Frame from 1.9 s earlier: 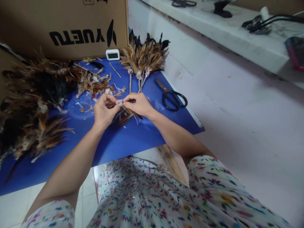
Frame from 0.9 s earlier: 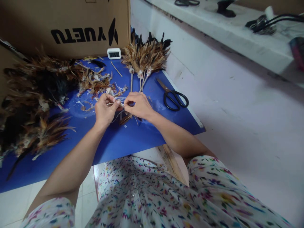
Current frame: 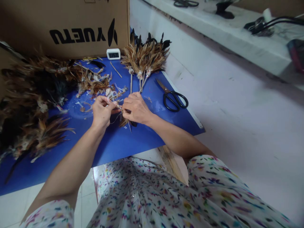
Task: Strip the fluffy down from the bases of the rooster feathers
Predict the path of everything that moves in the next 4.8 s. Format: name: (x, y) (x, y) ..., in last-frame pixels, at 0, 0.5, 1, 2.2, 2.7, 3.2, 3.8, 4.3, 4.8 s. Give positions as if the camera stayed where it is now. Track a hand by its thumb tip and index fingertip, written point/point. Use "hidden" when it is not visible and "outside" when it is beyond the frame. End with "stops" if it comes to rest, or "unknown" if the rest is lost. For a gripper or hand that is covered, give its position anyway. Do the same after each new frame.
black-handled scissors: (169, 95) (169, 95) (169, 95) (175, 99) (153, 117) (148, 124) (148, 120) (150, 119) (160, 116)
small brown feather tuft: (119, 111) (119, 109) (117, 113) (117, 110) (115, 106) (113, 106) (117, 107) (119, 108) (116, 110)
white string: (129, 124) (115, 119) hidden (119, 99) (126, 95) (125, 96) (130, 99) (132, 103) (135, 101)
left hand: (116, 102)/(107, 102) (115, 98)/(108, 96) (119, 101)/(118, 103) (116, 101)/(118, 104) (113, 99)/(116, 101) (113, 100)/(115, 102) (119, 103)/(120, 106) (121, 105)/(122, 108) (115, 100)/(115, 103)
right hand: (124, 109)/(124, 112) (121, 106)/(123, 111) (119, 105)/(121, 110) (175, 111)/(176, 101) (153, 125)/(147, 121) (147, 134)/(139, 126) (146, 127)/(139, 125) (144, 126)/(143, 128) (153, 122)/(156, 117)

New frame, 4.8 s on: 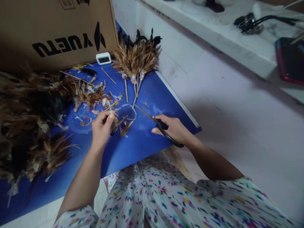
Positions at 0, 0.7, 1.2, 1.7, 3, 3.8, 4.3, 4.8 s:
black-handled scissors: (158, 124) (166, 117) (166, 119) (162, 120) (170, 124) stops
small brown feather tuft: (115, 124) (119, 115) (117, 107) hidden hidden hidden hidden hidden
right hand: (152, 130)/(154, 123) (167, 121)/(169, 115) (167, 123)/(168, 117) (161, 124)/(162, 118) (68, 143)/(71, 137) (100, 124)/(93, 119) (86, 172)/(76, 156) (106, 108)/(98, 97)

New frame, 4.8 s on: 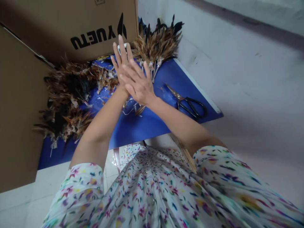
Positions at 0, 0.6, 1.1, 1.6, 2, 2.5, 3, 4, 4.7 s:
brown feather tuft with string: hidden hidden hidden hidden hidden hidden hidden (92, 79) (94, 89)
white string: (148, 93) (148, 93) (148, 93) (144, 92) (142, 91) (139, 89) (129, 98) stops
left hand: (148, 75)/(151, 59) (115, 79)/(108, 58) (109, 85)/(105, 65) (123, 118)/(129, 100) (130, 120)/(135, 103) (108, 95)/(108, 89) (100, 91)/(99, 92) (97, 87)/(92, 86) (100, 92)/(97, 93)
right hand: (124, 85)/(118, 76) (144, 73)/(142, 62) (140, 75)/(138, 64) (143, 107)/(132, 95) (140, 119)/(131, 106) (121, 111)/(115, 100) (119, 105)/(116, 100) (125, 87)/(120, 87) (112, 80)/(113, 81)

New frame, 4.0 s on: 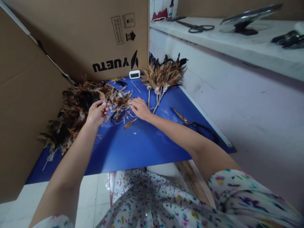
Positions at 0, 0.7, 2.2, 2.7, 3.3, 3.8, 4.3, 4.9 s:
brown feather tuft with string: (104, 97) (104, 106) (97, 103) (100, 102) (104, 101) (105, 101) (111, 102) (115, 103)
left hand: (107, 104)/(103, 103) (108, 109)/(105, 109) (102, 107)/(102, 110) (104, 107)/(104, 110) (108, 109)/(106, 108) (107, 107)/(106, 111) (111, 106)/(111, 111) (116, 110)/(116, 111)
right hand: (132, 106)/(128, 106) (122, 99)/(122, 100) unknown

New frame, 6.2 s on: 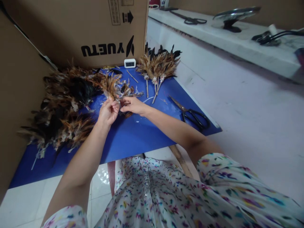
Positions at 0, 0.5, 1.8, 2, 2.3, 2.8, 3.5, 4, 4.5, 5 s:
brown feather tuft with string: (111, 89) (116, 91) (138, 114) (139, 113) (137, 117) (133, 119) (146, 115) (139, 109) stops
left hand: (116, 100)/(112, 98) (117, 100)/(116, 100) (138, 116)/(142, 113) (140, 112)/(141, 110) (142, 108)/(139, 107) (139, 109)/(136, 111) (142, 115)/(146, 115) (107, 100)/(102, 102) unknown
right hand: (121, 111)/(119, 105) (121, 104)/(123, 108) (140, 115)/(144, 117) (144, 111)/(145, 112) (146, 112)/(145, 112) (145, 115)/(144, 117) (152, 105)/(148, 107) (149, 108)/(146, 111) (148, 109)/(145, 114) (147, 109)/(145, 115)

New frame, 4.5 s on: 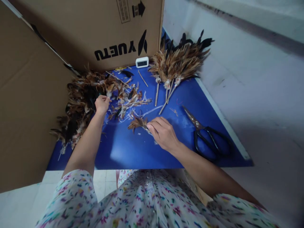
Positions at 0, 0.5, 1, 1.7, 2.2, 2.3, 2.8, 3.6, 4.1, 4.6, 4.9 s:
brown feather tuft with pale base: hidden (116, 89) (115, 93) (105, 86) (52, 108) (50, 116) (67, 127) hidden hidden hidden hidden
black feather bunch: (94, 94) (94, 94) (94, 94) (94, 94) (94, 94) (94, 94) (94, 94) (93, 93) (85, 90) (78, 92) (78, 92)

